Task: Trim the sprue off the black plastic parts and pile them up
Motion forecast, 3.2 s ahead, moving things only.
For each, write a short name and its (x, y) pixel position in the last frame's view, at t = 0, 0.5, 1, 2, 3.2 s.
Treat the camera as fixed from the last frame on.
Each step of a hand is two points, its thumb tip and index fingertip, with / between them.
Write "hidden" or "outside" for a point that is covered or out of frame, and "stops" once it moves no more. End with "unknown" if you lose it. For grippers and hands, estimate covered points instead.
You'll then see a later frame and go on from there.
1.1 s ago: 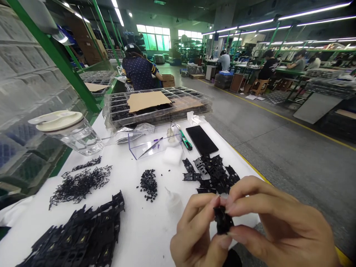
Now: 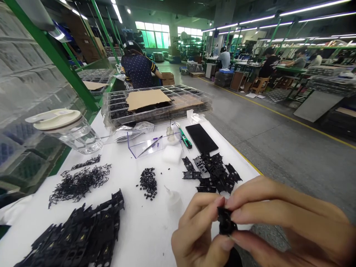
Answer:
flat black plastic part: (225, 221) (225, 220) (225, 219) (208, 214) (234, 242)
left hand: (231, 244)/(220, 204) (229, 241)/(218, 205) (232, 242)/(221, 205) (209, 224)/(215, 200) (221, 246)/(213, 212)
right hand: (233, 228)/(234, 227) (231, 232)/(238, 234) (234, 232)/(231, 226) (244, 212)/(244, 216) outside/(254, 248)

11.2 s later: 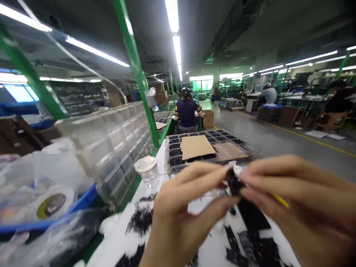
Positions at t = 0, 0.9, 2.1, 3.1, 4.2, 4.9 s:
flat black plastic part: (234, 182) outside outside outside outside outside
left hand: (236, 213)/(244, 182) outside outside outside outside outside

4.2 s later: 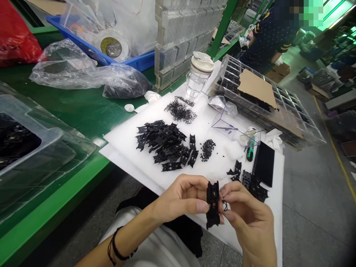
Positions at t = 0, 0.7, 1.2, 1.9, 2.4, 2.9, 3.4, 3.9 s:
flat black plastic part: (212, 205) (219, 196) (217, 198) (213, 196) (215, 200) (215, 191) (216, 194) (205, 194)
left hand: (209, 211)/(220, 202) (216, 213)/(223, 188) (217, 217)/(223, 190) (215, 214)/(222, 188) (217, 218)/(224, 190) (215, 206)/(225, 185) (214, 200)/(224, 184) (210, 195)/(215, 196)
right hand: (222, 211)/(223, 203) (227, 203)/(232, 194) (223, 208)/(226, 199) (218, 207)/(221, 195) (219, 208)/(221, 199) (215, 207)/(222, 190) (218, 202)/(230, 194) (217, 202)/(222, 203)

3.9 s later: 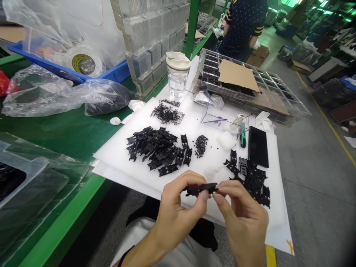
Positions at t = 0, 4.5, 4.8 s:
translucent white squeeze bottle: hidden (256, 205) (265, 206)
left hand: (206, 190)/(210, 190) (208, 189)/(202, 188) (207, 189)/(202, 190)
right hand: (214, 195)/(219, 195) (262, 200)/(246, 202) (261, 205)/(264, 194)

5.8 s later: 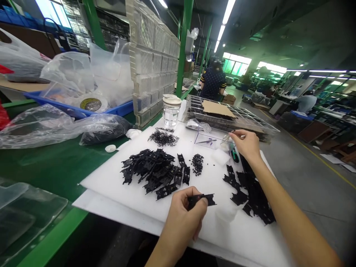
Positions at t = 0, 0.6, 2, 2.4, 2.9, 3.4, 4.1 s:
flat black plastic part: (201, 200) (203, 196) (202, 197) (203, 191) (198, 193) (182, 190) (162, 175)
thin metal applicator stick: (228, 136) (237, 169) (247, 156) (249, 129) (231, 135) stops
left hand: (208, 197)/(199, 209) (209, 194)/(202, 206) (208, 196)/(200, 208) (209, 188)/(207, 200) (200, 201)/(200, 186) (185, 197)/(185, 182) (172, 173)/(169, 161)
right hand: (229, 132)/(230, 134) (243, 160)/(242, 160) (248, 151)/(247, 154) (249, 128)/(249, 129) (235, 138)/(233, 131) (245, 150)/(256, 156) (247, 151)/(259, 162)

